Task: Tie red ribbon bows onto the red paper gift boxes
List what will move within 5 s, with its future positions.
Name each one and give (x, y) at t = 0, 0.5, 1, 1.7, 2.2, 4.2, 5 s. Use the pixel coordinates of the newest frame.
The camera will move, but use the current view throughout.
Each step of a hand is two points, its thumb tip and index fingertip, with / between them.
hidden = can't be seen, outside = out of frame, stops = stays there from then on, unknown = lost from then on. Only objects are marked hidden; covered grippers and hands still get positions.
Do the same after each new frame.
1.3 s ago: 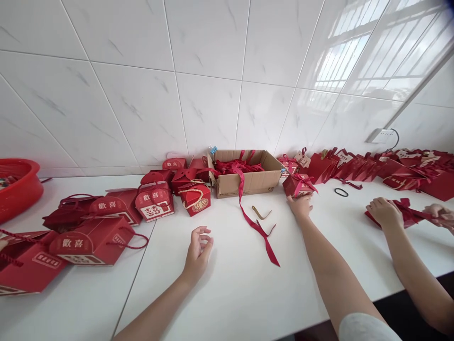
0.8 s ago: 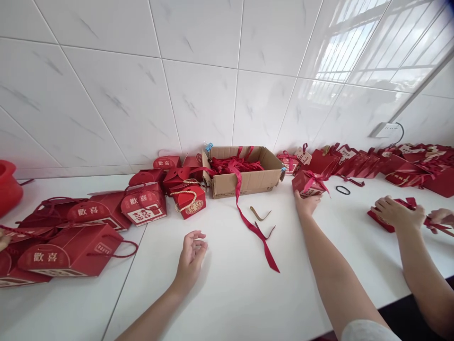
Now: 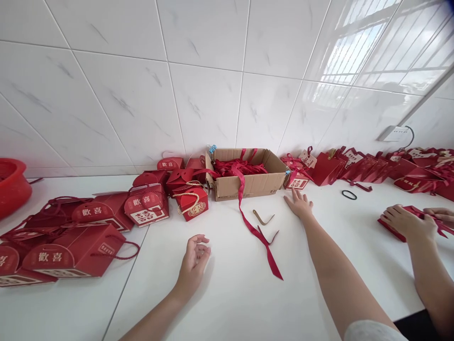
red gift box with cord loop: (77, 251) (77, 251) (77, 251) (77, 251) (77, 251) (173, 288) (183, 260)
red gift box with double-happiness label: (18, 260) (18, 260) (18, 260) (18, 260) (18, 260) (117, 294) (135, 264)
left hand: (208, 246)/(205, 240) (208, 247)/(205, 241) (208, 247)/(206, 241) (210, 249)/(207, 241) (211, 253)/(207, 243) (185, 295)/(152, 263) (126, 197)/(112, 185)
right hand: (308, 204)/(310, 199) (286, 194)/(293, 186) (286, 194)/(292, 187) (288, 199)/(295, 194) (278, 230)/(282, 221) (281, 240)/(280, 231) (204, 288)/(233, 235)

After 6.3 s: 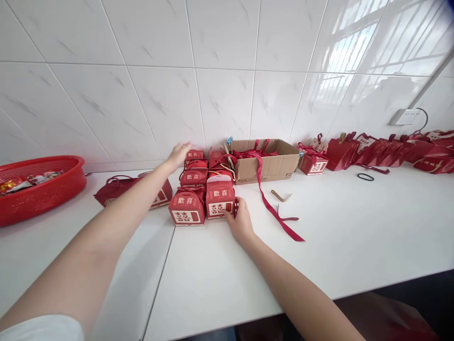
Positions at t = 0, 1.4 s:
dark red gift box with round gold emblem: (115, 192) (122, 201)
left hand: (190, 143)/(191, 144) (151, 183)/(139, 186)
right hand: (226, 210)/(232, 199) (239, 213)/(246, 195)

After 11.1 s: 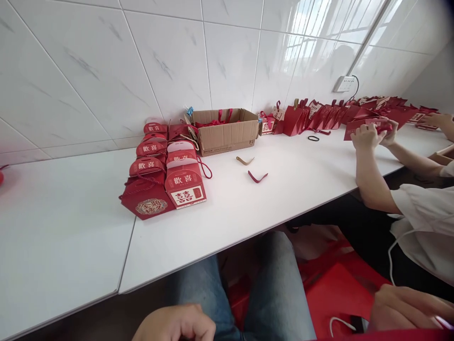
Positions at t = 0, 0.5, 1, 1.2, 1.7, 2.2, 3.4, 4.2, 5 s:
red satin ribbon: hidden (302, 300) (351, 261) (334, 261) (262, 241) (258, 238) (248, 222) (238, 209) (237, 205)
red gift box with double-happiness label: (186, 187) (186, 187) (187, 186) (198, 187) (230, 202) (228, 203) (225, 203) (223, 201) (221, 203)

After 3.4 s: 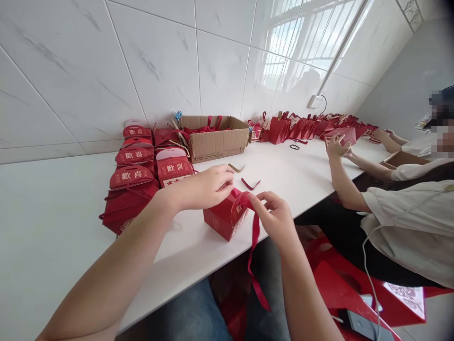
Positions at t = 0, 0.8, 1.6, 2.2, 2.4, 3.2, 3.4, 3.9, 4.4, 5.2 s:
red satin ribbon: (255, 232) (244, 219) (242, 215) (241, 221) (238, 207) (242, 196) (244, 197) (253, 197) (250, 192) (235, 135)
red gift box with double-happiness label: (227, 213) (224, 211) (223, 213) (222, 216) (222, 214) (225, 215) (227, 218) (228, 225) stops
left hand: (235, 185)/(231, 194) (216, 188)/(215, 181) (213, 190)/(218, 181) (214, 181)/(211, 183) (211, 160)/(207, 163) (142, 110)/(146, 117) (153, 95)/(159, 105) (211, 91)/(211, 84) (214, 80)/(211, 75) (253, 94)/(250, 92)
right hand: (250, 195)/(254, 208) (229, 185)/(229, 196) (220, 188)/(221, 200) (227, 180)/(225, 185) (256, 206)/(252, 213) (298, 182)/(289, 185) (302, 156)/(293, 160) (263, 130)/(263, 142) (264, 111)/(256, 118) (241, 114)/(237, 121)

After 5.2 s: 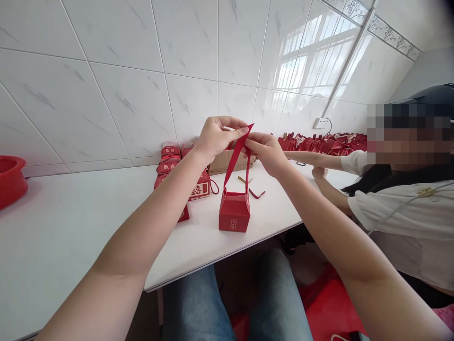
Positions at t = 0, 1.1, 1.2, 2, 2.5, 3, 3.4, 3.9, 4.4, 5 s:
red satin ribbon: (238, 152) (237, 153) (238, 152) (236, 158) (238, 200) (244, 201) (244, 205) stops
red gift box with double-happiness label: (234, 211) (234, 211) (234, 211) (234, 211) (234, 211) (234, 211) (234, 211) (245, 214) stops
left hand: (249, 130)/(247, 129) (233, 141)/(237, 145) (234, 151)/(236, 145) (219, 153)/(222, 143) (172, 183)/(175, 178) (173, 176)/(178, 171) (219, 198)/(225, 192) (241, 207)/(241, 205) (244, 200)/(235, 208) (239, 207)/(230, 207)
right hand: (242, 140)/(240, 144) (249, 152)/(243, 159) (248, 156)/(242, 159) (264, 154)/(257, 161) (300, 210)/(301, 221) (317, 202)/(313, 210) (291, 194)/(288, 182) (245, 216)/(242, 197) (253, 205)/(260, 216) (257, 205)/(269, 204)

